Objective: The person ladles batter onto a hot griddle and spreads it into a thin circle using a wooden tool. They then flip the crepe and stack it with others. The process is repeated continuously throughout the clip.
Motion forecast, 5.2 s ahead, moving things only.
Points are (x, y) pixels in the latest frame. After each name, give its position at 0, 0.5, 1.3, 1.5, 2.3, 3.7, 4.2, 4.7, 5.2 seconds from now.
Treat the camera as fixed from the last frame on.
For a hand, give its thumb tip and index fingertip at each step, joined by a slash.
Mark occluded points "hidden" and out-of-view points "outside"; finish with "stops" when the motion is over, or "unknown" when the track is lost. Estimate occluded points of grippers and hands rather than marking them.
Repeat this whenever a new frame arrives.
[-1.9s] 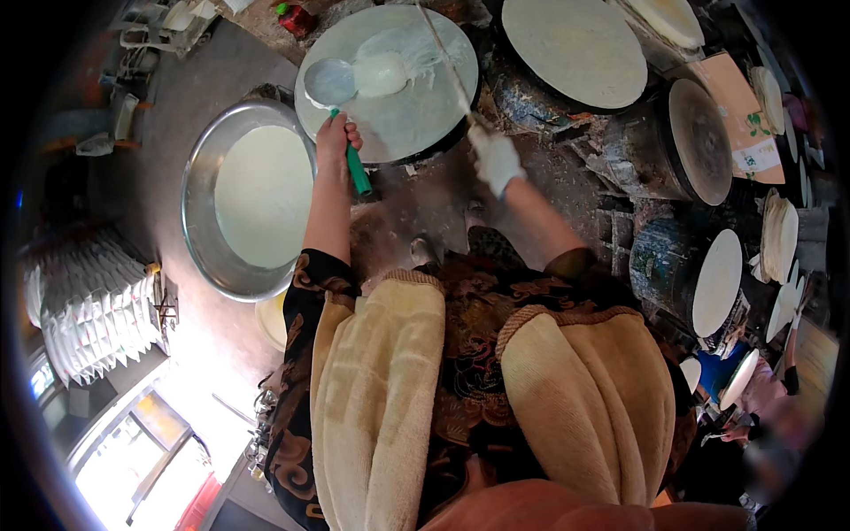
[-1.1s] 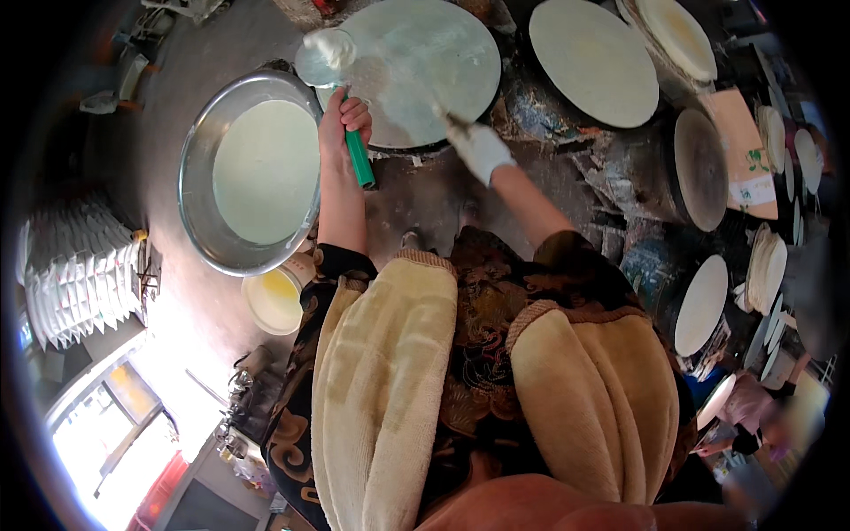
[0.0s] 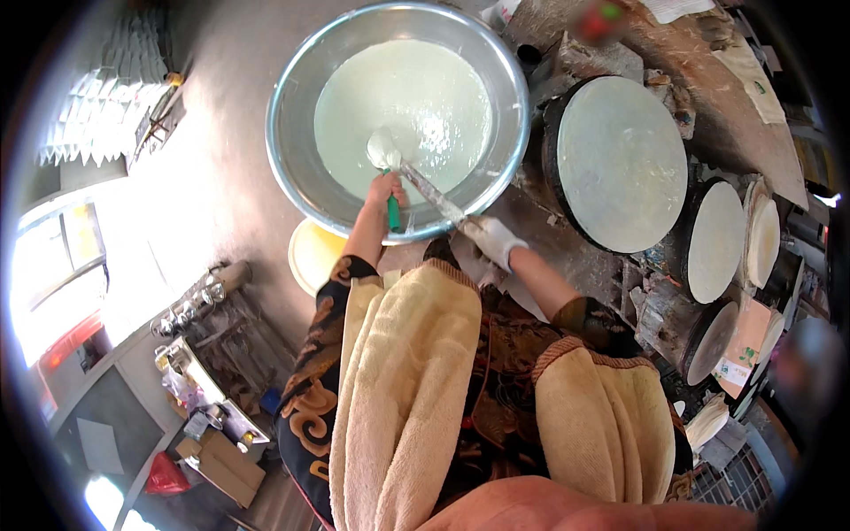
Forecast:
metal ladle with green handle: (388, 173) (249, 10) (576, 169) (683, 242) (707, 363) (734, 314) (734, 301) (727, 295) (712, 304)
long flat wooden spreader: (433, 196) (469, 84) (641, 209) (670, 303) (690, 383) (718, 352) (718, 355) (720, 350) (727, 342)
left hand: (396, 171)/(392, 177) (273, 17)/(274, 23) (577, 170)/(578, 179) (680, 237)/(683, 251) (703, 368)/(702, 364) (728, 307)/(736, 314) (727, 296)/(737, 300) (718, 296)/(730, 295) (704, 307)/(715, 301)
right hand: (466, 222)/(464, 226) (539, 197)/(511, 192) (641, 303)/(654, 284) (635, 385)/(649, 378) (667, 390)/(663, 379) (701, 367)/(695, 360) (702, 376)/(696, 369) (703, 377)/(700, 370) (712, 369)/(708, 361)

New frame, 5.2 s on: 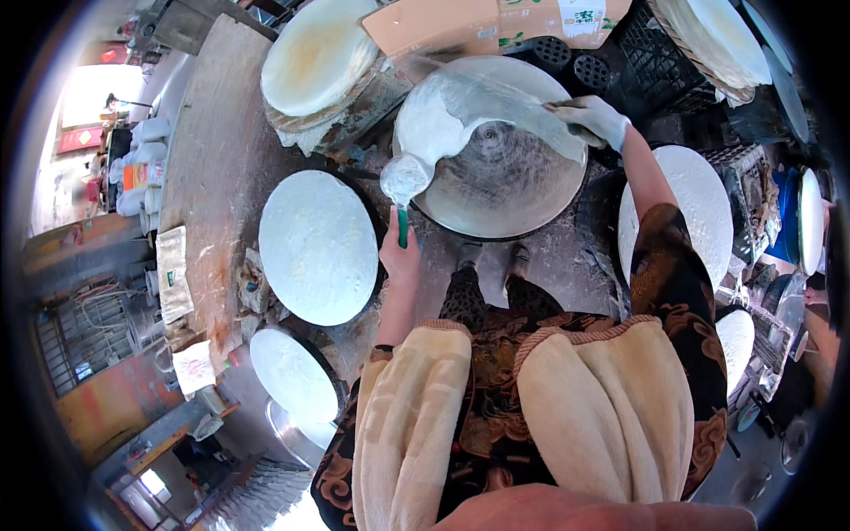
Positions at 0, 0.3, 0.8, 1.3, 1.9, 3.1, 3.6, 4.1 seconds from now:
metal ladle with green handle: (402, 204) (412, 233) (398, 226) (280, 242) (279, 299) (271, 267) (289, 254) (317, 236)
long flat wooden spreader: (494, 88) (470, 140) (482, 120) (457, 119) (476, 178) (450, 194) (494, 195) (562, 179)
left hand: (409, 227)/(392, 206) (420, 254)/(404, 233) (405, 243)/(383, 224) (282, 251)/(294, 250) (274, 299)/(299, 311) (267, 268)/(280, 287) (289, 253)/(302, 254) (319, 242)/(334, 243)
right hand: (555, 121)/(549, 119) (555, 137)/(551, 138) (546, 113)/(543, 116) (539, 105)/(538, 106) (560, 134)/(571, 135) (497, 254)/(510, 245) (545, 263)/(553, 258) (586, 248)/(593, 247)

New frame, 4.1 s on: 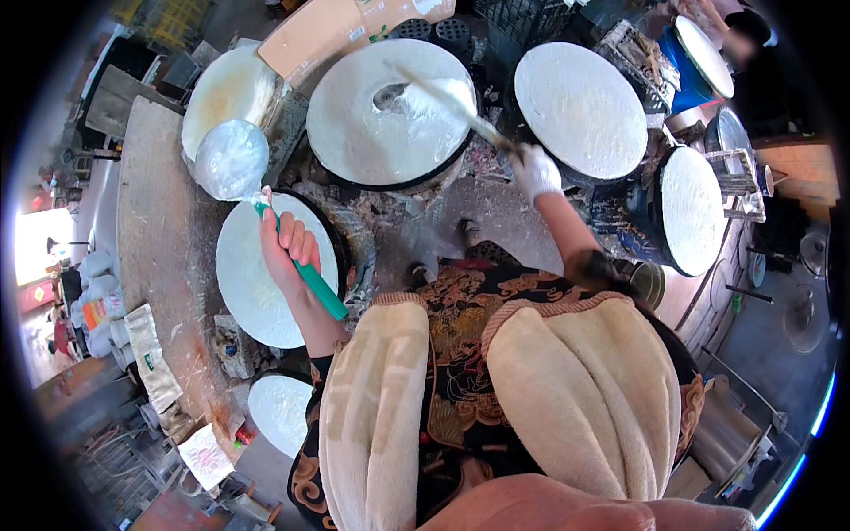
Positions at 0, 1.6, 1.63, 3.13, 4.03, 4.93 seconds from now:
metal ladle with green handle: (262, 206) (345, 143) (344, 141) (306, 178) (326, 402) (330, 287)
long flat wooden spreader: (458, 110) (420, 115) (411, 113) (375, 189) (246, 251) (281, 315)
left hand: (265, 212)/(278, 207) (349, 140)/(347, 158) (350, 139)/(348, 156) (312, 178)/(319, 175) (325, 399)/(332, 401) (335, 289)/(341, 306)
right hand: (507, 153)/(514, 153) (458, 141)/(456, 138) (459, 146)/(456, 144) (440, 218)/(442, 206) (294, 248)/(282, 232) (356, 323)/(345, 293)

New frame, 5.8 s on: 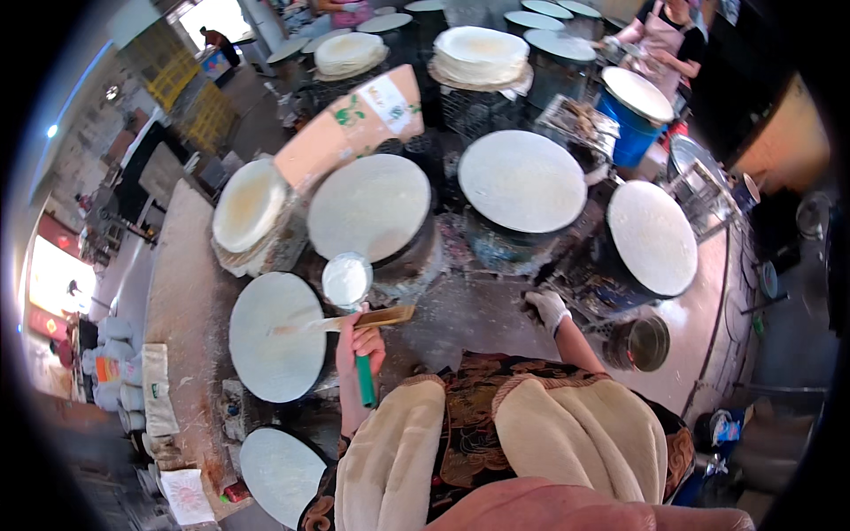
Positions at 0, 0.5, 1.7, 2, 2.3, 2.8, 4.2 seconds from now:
metal ladle with green handle: (356, 315) (413, 323) (423, 320) (406, 319) (339, 367) (358, 493) outside
long flat wooden spreader: (345, 321) (406, 332) (409, 329) (383, 330) (337, 386) (360, 506) outside
left hand: (355, 313)/(363, 307) (404, 326)/(423, 318) (425, 321)/(427, 327) (412, 329)/(416, 341) (344, 375)/(338, 349) (358, 494)/(370, 504) outside
right hand: (526, 295)/(525, 301) (590, 280)/(588, 289) (635, 315)/(640, 310) (602, 349)/(606, 345) (562, 343)/(562, 337) (493, 357)/(497, 356) (350, 476)/(350, 479)

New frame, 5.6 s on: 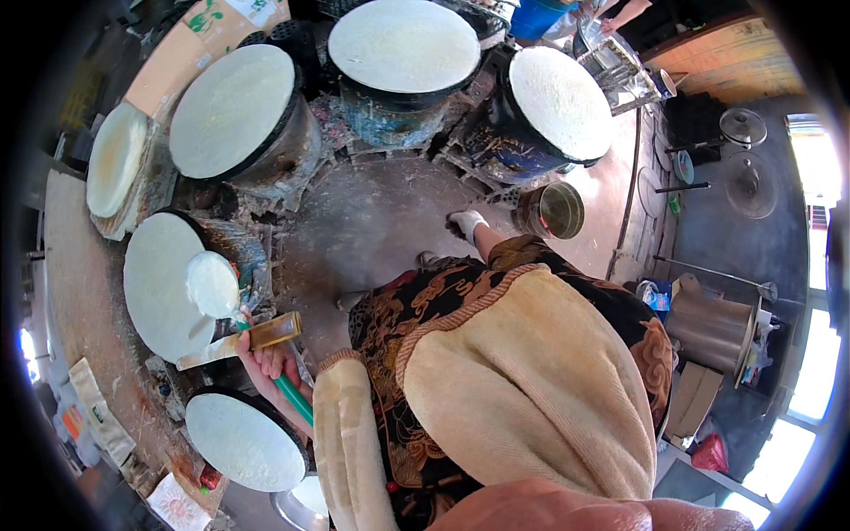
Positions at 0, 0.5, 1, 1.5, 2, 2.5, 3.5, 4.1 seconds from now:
metal ladle with green handle: (243, 327) (297, 299) (289, 304) (300, 320) (320, 338) (320, 337) (328, 317) (303, 335)
long flat wooden spreader: (239, 342) (294, 314) (288, 316) (298, 335) (320, 356) (321, 353) (328, 334) (297, 362)
left hand: (241, 334)/(247, 322) (302, 303)/(306, 285) (284, 307)/(290, 284) (300, 325)/(303, 302) (318, 346)/(332, 366) (320, 345)/(329, 347) (338, 327)/(347, 339) (320, 342)/(334, 348)
right hand: (450, 217)/(447, 220) (498, 223)/(498, 229) (475, 209)/(475, 214) (466, 179)/(464, 185) (382, 102)/(380, 96) (474, 76)/(477, 76) (397, 125)/(399, 122) (426, 161)/(420, 164)

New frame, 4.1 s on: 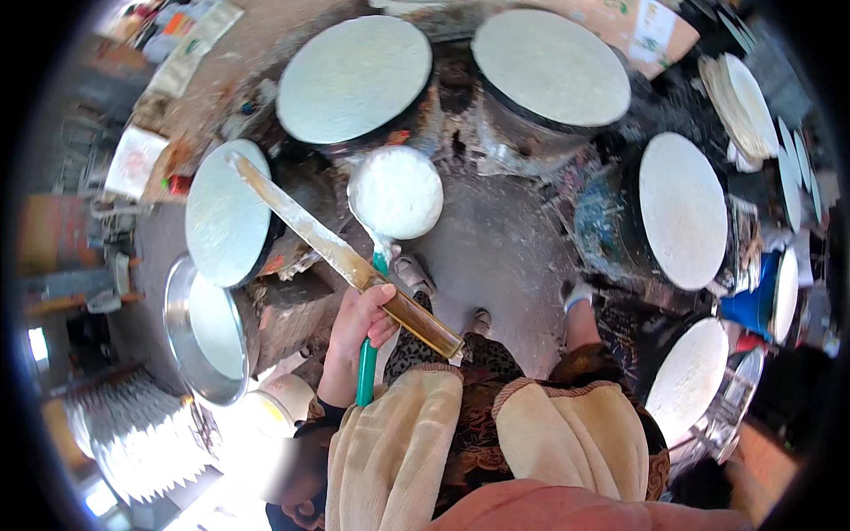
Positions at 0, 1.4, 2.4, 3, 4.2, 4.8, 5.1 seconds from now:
metal ladle with green handle: (381, 259) (215, 239) (224, 209) (234, 231) (234, 185) (256, 143) (256, 134)
long flat wooden spreader: (348, 263) (211, 252) (218, 223) (230, 248) (227, 201) (244, 158) (244, 146)
thin round white crepe: (355, 80) (355, 80) (355, 80) (355, 80) (345, 48) outside outside
left hand: (383, 281)/(383, 299) (213, 242)/(214, 256) (223, 216)/(226, 205) (234, 244)/(234, 245) (234, 193)/(235, 196) (256, 152)/(257, 148) (254, 143)/(259, 135)
right hand: (578, 278)/(573, 273) (426, 112)/(430, 109) (371, 48)/(367, 29) (350, 34)/(340, 19) outside outside outside

